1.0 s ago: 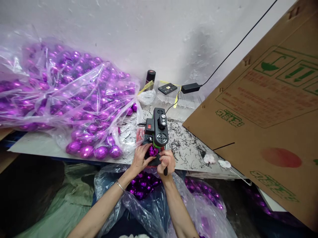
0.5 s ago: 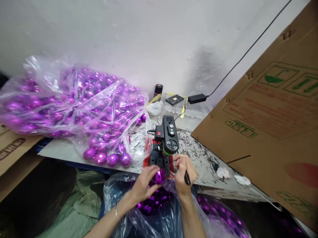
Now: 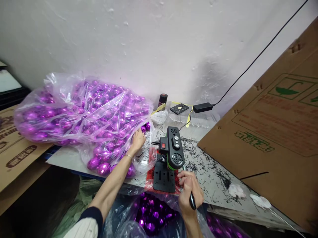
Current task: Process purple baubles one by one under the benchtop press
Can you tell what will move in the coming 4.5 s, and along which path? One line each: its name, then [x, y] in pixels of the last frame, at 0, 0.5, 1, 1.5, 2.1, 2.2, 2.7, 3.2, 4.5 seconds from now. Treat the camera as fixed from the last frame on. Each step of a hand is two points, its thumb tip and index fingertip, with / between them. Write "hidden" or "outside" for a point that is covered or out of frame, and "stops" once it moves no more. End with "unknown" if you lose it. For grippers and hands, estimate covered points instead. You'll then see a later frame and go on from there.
shiny purple bauble: [143, 129] [144, 131] [154, 172] [163, 170] [167, 172] [167, 172] [167, 172] [166, 173] [161, 203]
left hand: [144, 134]/[144, 129] [146, 129]/[145, 129] [151, 166]/[150, 161] [164, 173]/[158, 162] [168, 177]/[163, 164] [168, 177]/[163, 164] [168, 178]/[164, 165] [168, 179]/[164, 165] [165, 212]/[165, 190]
right hand: [189, 178]/[179, 188] [187, 178]/[178, 188] [191, 173]/[181, 184] [188, 176]/[178, 183] [187, 177]/[178, 183] [188, 177]/[179, 184] [186, 183]/[175, 187] [183, 185]/[175, 187] [190, 175]/[181, 185]

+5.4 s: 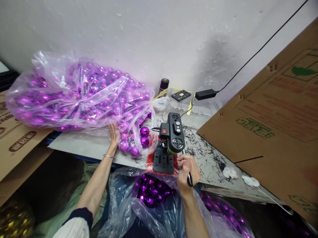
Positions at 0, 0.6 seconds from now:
left hand: [118, 125]/[114, 121] [143, 129]/[144, 126]

